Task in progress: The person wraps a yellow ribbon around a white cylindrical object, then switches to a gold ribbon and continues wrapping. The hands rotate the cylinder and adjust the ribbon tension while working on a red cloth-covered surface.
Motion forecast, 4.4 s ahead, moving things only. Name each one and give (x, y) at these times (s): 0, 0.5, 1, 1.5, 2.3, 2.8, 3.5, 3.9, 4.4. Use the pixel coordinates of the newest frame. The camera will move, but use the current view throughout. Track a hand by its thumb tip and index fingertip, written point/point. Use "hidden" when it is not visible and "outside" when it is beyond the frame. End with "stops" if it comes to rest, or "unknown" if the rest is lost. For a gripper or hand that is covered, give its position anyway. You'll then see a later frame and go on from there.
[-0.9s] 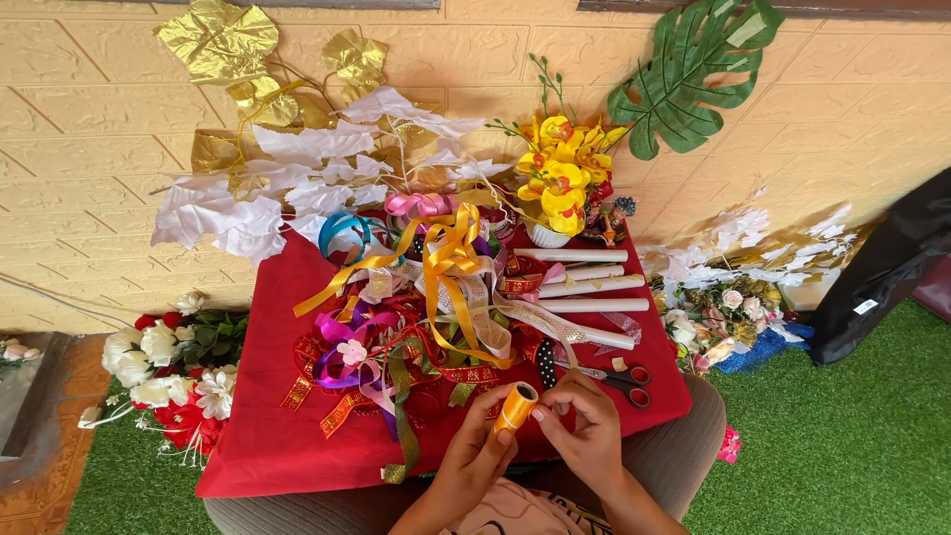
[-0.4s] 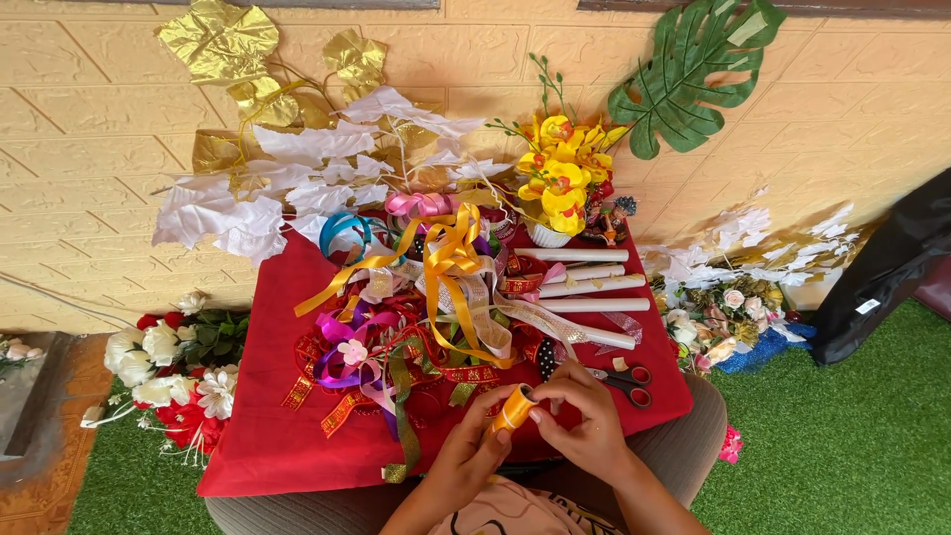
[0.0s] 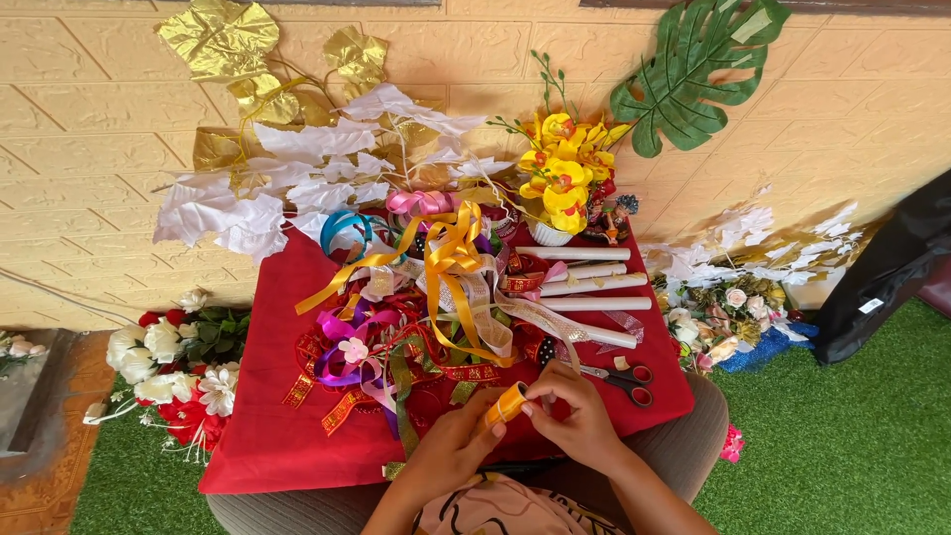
white tube wrapped in yellow ribbon: (504, 407) (496, 405) (496, 404) (498, 399) (494, 392) (493, 390) (495, 386) (500, 391) (502, 391)
small piece of beige tape: hidden hidden hidden hidden hidden (639, 276) (551, 360) (519, 390) (514, 389)
left hand: (506, 421)/(514, 396) (510, 407)/(487, 428) (510, 406)/(482, 434) (511, 400)/(489, 422) (503, 388)/(486, 419) (500, 387)/(491, 412) (497, 384)/(498, 415) (510, 393)/(498, 423) (513, 397)/(497, 423)
right hand: (522, 404)/(523, 402) (514, 406)/(517, 405) (517, 400)/(520, 403) (518, 393)/(518, 397) (619, 279)/(619, 292) (602, 279)/(603, 283) (561, 368)/(557, 368) (528, 397)/(529, 390) (522, 397)/(523, 389)

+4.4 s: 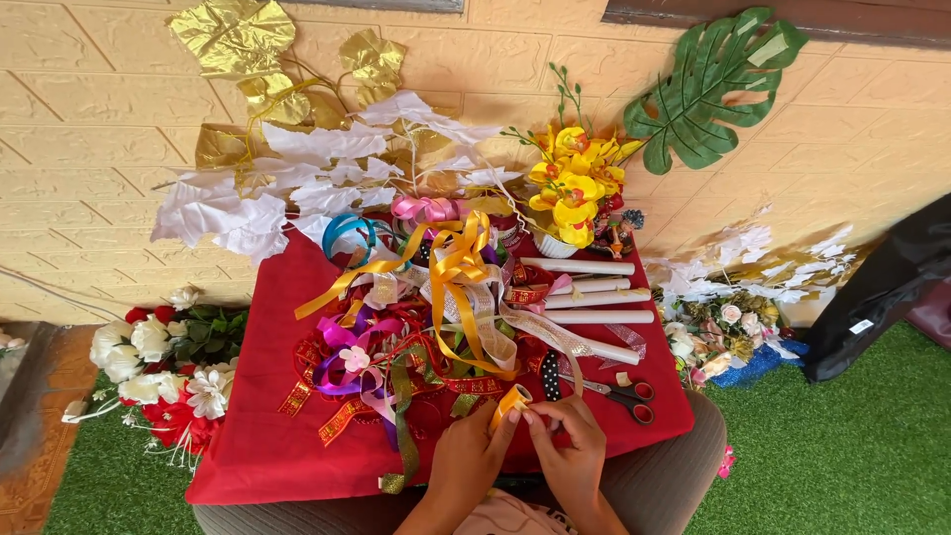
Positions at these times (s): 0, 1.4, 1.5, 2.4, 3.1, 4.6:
white tube wrapped in yellow ribbon: (507, 407) (514, 412) (515, 412) (512, 418) (517, 425) (510, 420)
left hand: (518, 413)/(499, 439) (526, 422)/(503, 435) (527, 423)/(504, 436) (524, 416)/(497, 446) (521, 408)/(511, 458) (526, 415)/(492, 451)

